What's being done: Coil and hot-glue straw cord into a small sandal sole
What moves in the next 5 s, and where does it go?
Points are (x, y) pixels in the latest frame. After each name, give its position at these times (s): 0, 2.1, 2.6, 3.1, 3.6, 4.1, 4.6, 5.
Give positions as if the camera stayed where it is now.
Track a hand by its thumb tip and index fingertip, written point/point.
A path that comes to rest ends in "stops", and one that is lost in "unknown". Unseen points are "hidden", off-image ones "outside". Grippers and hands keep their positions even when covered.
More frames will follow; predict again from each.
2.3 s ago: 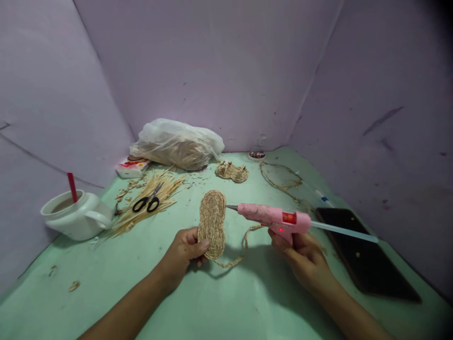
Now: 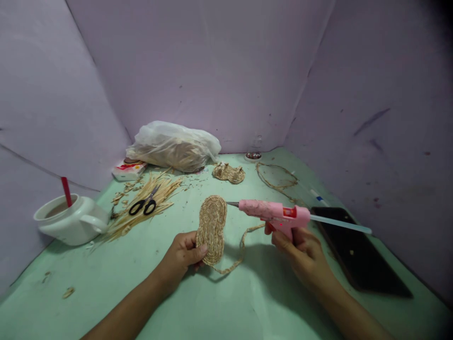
coiled straw sandal sole: (212, 230) (202, 236) (201, 234) (201, 230) (199, 231) (200, 231) (200, 232) (201, 238)
pink hot glue gun: (280, 214) (274, 187) stops
twisted straw cord: (242, 244) (242, 244) (242, 244) (242, 244) (257, 233) (265, 240) stops
left hand: (214, 247)/(208, 257) (204, 246)/(196, 259) (201, 244)/(196, 256) (202, 241)/(196, 247) (205, 241)/(196, 242) (205, 241)/(198, 243) (204, 245)/(198, 245) (202, 249)/(197, 251)

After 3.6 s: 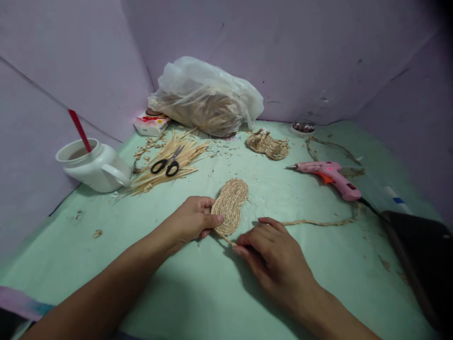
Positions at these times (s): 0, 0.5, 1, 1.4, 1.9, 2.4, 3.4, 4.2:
coiled straw sandal sole: (229, 207) (230, 207) (230, 209) (229, 214) (232, 210) (231, 211) (228, 217) (229, 214)
twisted straw cord: (297, 223) (309, 234) (307, 231) (306, 230) (305, 229) (306, 227) (311, 225) (307, 226)
left hand: (238, 221)/(223, 218) (237, 221)/(225, 219) (236, 226)/(225, 221) (230, 227)/(222, 227) (226, 221)/(225, 223) (226, 226)/(225, 225) (214, 230)/(216, 234) (223, 223)/(223, 220)
right hand: (238, 245)/(237, 251) (242, 246)/(241, 247) (244, 238)/(243, 242) (244, 238)/(244, 241) (241, 236)/(243, 240) (241, 231)/(242, 232) (241, 234)/(246, 228) (244, 229)/(242, 232)

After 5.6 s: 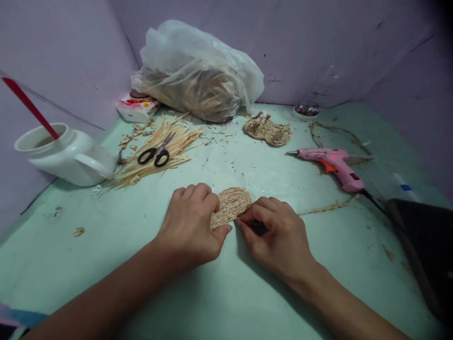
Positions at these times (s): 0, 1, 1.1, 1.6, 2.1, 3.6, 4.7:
twisted straw cord: (310, 212) (325, 209) (324, 208) (322, 207) (320, 211) (323, 209) (316, 207)
left hand: (225, 224)/(217, 214) (221, 215)/(222, 193) (222, 215)/(222, 193) (221, 216)/(223, 195) (222, 216)/(223, 195) (221, 215)/(223, 197) (218, 214)/(224, 192)
right hand: (243, 221)/(244, 227) (251, 218)/(254, 219) (250, 216)/(253, 219) (250, 215)/(252, 215) (249, 207)/(239, 206) (243, 213)/(249, 217) (243, 215)/(244, 186)

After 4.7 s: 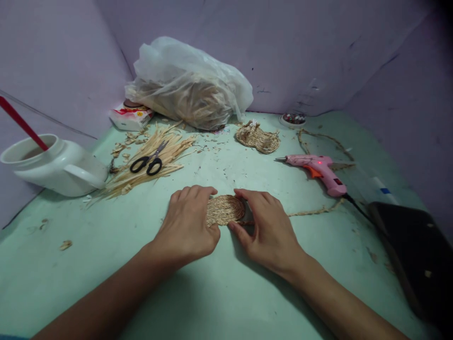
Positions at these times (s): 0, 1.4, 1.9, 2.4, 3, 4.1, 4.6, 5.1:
left hand: (210, 222)/(216, 199) (209, 221)/(213, 209) (210, 222)/(215, 215) (212, 220)/(218, 219) (213, 223)/(219, 222) (213, 222)/(215, 225) (212, 221)/(215, 223) (211, 220)/(218, 215)
right hand: (234, 222)/(235, 193) (234, 220)/(235, 192) (234, 220)/(235, 191) (234, 220)/(234, 192) (234, 219)/(235, 190) (232, 220)/(229, 210) (235, 218)/(230, 207) (312, 181)/(329, 187)

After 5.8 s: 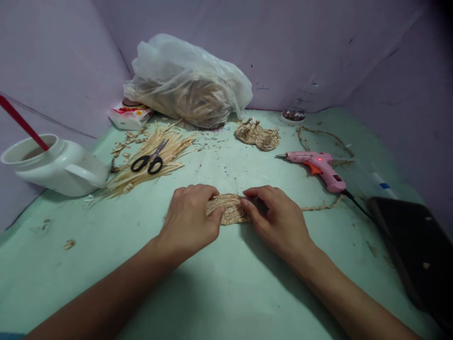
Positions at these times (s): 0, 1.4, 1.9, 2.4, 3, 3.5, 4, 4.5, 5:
coiled straw sandal sole: (225, 209) (237, 227) (243, 229) (243, 230) (244, 232) (242, 228) stops
left hand: (221, 208)/(220, 200) (258, 213)/(244, 202) (262, 213)/(247, 202) (258, 214)/(248, 203) (255, 222)/(250, 205) (253, 216)/(245, 200) stops
right hand: (244, 201)/(240, 199) (252, 214)/(258, 196) (253, 221)/(257, 196) (256, 226)/(260, 204) (253, 221)/(262, 204) (256, 224)/(259, 203) (258, 226)/(261, 204) (255, 224)/(261, 204) (248, 219)/(259, 201)

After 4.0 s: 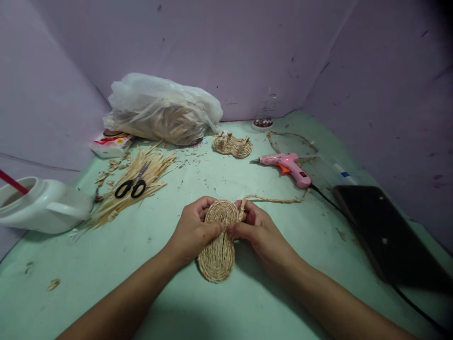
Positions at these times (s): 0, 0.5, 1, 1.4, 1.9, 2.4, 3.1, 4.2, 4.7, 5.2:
coiled straw sandal sole: (218, 241) (217, 238) (219, 238) (219, 237) (219, 231) (219, 231) (220, 230) (233, 224) (239, 251) (230, 266)
left hand: (228, 227)/(224, 210) (228, 225)/(222, 209) (229, 225)/(223, 209) (228, 226)/(220, 208) (228, 224)/(220, 210) (227, 224)/(221, 209) (229, 225)/(222, 210) (225, 214)/(219, 221) (228, 215)/(222, 203) (225, 233)/(226, 232)
right hand: (232, 233)/(235, 212) (229, 232)/(234, 211) (223, 228)/(234, 209) (222, 226)/(234, 207) (221, 226)/(233, 206) (223, 231)/(230, 210) (223, 230)/(228, 208) (245, 224)/(233, 197) (241, 242)/(246, 228) (246, 272)/(251, 289)

